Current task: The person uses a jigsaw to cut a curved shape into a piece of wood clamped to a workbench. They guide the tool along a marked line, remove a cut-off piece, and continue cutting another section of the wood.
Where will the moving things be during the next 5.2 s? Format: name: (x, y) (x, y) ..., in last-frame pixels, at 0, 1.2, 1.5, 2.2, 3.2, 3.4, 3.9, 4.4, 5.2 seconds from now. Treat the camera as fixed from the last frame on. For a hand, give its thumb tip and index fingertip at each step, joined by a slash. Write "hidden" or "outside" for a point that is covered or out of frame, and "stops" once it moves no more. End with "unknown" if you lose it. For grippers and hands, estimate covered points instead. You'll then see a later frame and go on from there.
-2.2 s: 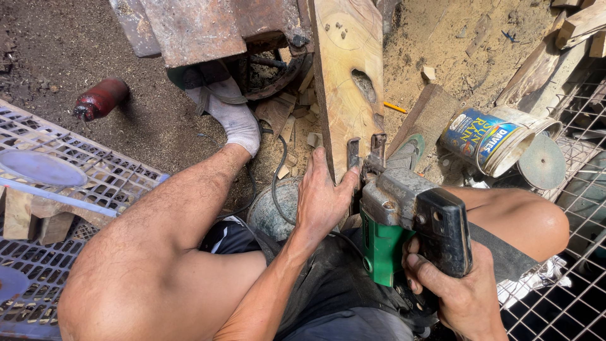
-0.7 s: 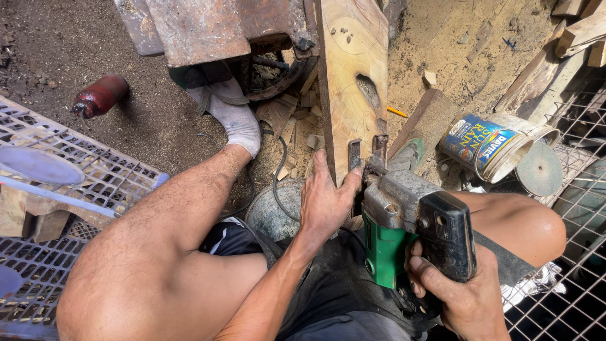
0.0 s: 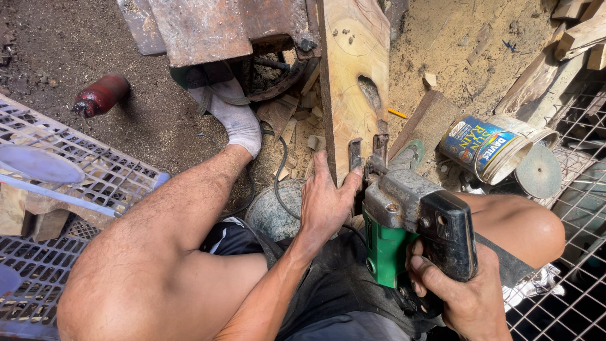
green and black jigsaw: (409, 229) (410, 228) (409, 228) (409, 226) (410, 221) (410, 221) (410, 220) stops
right hand: (420, 267)/(417, 253) (420, 265)/(419, 252) (421, 264)/(419, 250) (421, 263)/(420, 247) (422, 259)/(419, 245) (422, 258)/(422, 244) (421, 256)/(420, 243) (423, 256)/(420, 240) (424, 254)/(424, 239)

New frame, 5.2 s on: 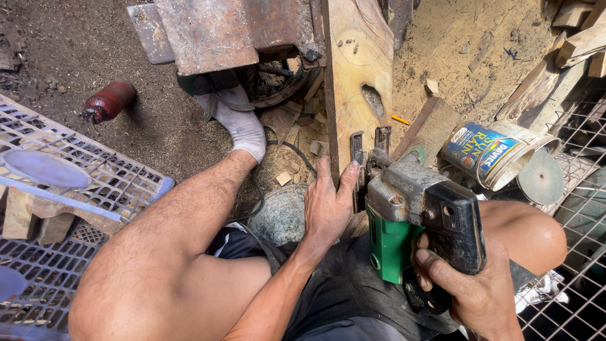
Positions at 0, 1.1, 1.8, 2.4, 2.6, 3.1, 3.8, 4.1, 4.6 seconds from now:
left hand: (354, 166)/(336, 165) (358, 169)/(322, 155) (359, 169)/(326, 158) (359, 168)/(330, 159) (358, 167)/(333, 159) (359, 167)/(332, 161) (358, 167)/(336, 164) (357, 166)/(339, 165) (357, 165)/(331, 160)

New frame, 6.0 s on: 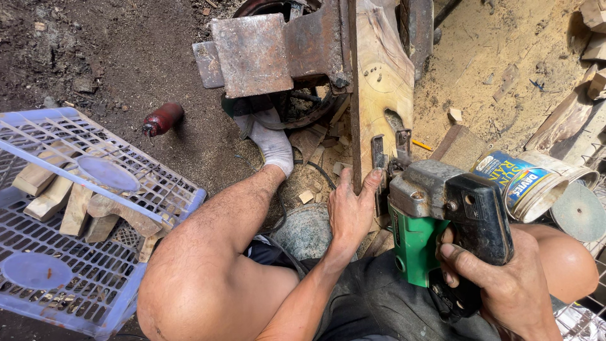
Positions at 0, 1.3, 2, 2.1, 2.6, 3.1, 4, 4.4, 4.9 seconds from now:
green and black jigsaw: (436, 218) (436, 215) (438, 215) (438, 215) (436, 213) (437, 213) (446, 244) (487, 272) outside
left hand: (379, 171)/(360, 173) (378, 171)/(360, 175) (380, 171)/(358, 175) (379, 171)/(359, 176) (379, 170)/(360, 174) (378, 169)/(361, 175) (368, 175)/(348, 169) (366, 173)/(360, 171) (362, 173)/(363, 172)
right hand: (451, 253)/(450, 244) (450, 252)/(451, 242) (453, 252)/(453, 240) (453, 251)/(453, 239) (452, 250)/(451, 236) (451, 248)/(452, 234) (449, 267)/(446, 255) (503, 300)/(491, 278) (581, 330)/(574, 307)

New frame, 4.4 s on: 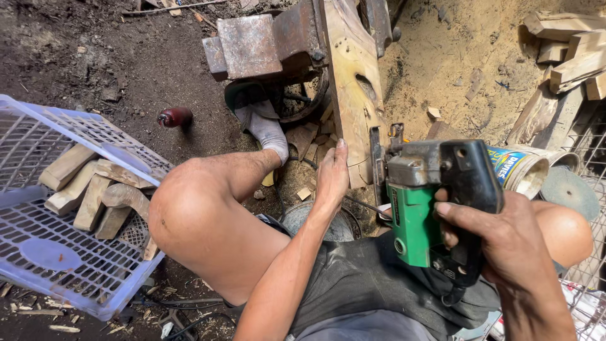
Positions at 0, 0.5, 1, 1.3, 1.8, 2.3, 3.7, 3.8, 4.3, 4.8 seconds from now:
green and black jigsaw: (434, 191) (569, 226) (521, 183) (496, 188) (485, 174) (463, 103) (456, 74) (456, 73) (450, 77) (447, 76)
left hand: (340, 141)/(340, 148) (337, 142)/(343, 147) (349, 155)/(346, 151) (353, 131)/(353, 128) (382, 125)/(349, 121) (393, 118)/(339, 107) (388, 111)/(326, 104) (387, 112)/(325, 103) (382, 110)/(327, 109) (378, 110)/(335, 114)
right hand: (446, 211)/(440, 200) (526, 235)/(522, 221) (523, 188)/(525, 177) (496, 195)/(495, 184) (495, 186)/(491, 174) (505, 130)/(496, 104) (496, 93)/(486, 72) (494, 92)/(484, 72) (494, 95)/(485, 76) (496, 92)/(478, 78)

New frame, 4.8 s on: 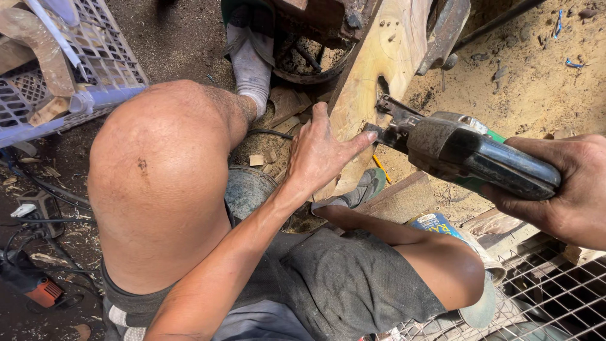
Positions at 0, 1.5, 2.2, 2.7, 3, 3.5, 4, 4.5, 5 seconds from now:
green and black jigsaw: (460, 152) (455, 149) (454, 148) (453, 149) (454, 146) (450, 146) (449, 145) stops
left hand: (372, 137)/(326, 108) (367, 136)/(326, 112) (365, 136)/(324, 112) (364, 136)/(325, 114) (366, 141)/(325, 111) (363, 140)/(319, 111) stops
right hand: (492, 203)/(485, 175) (482, 199)/(488, 171) (478, 195)/(482, 168) (479, 195)/(484, 174) (479, 193)/(484, 172) stops

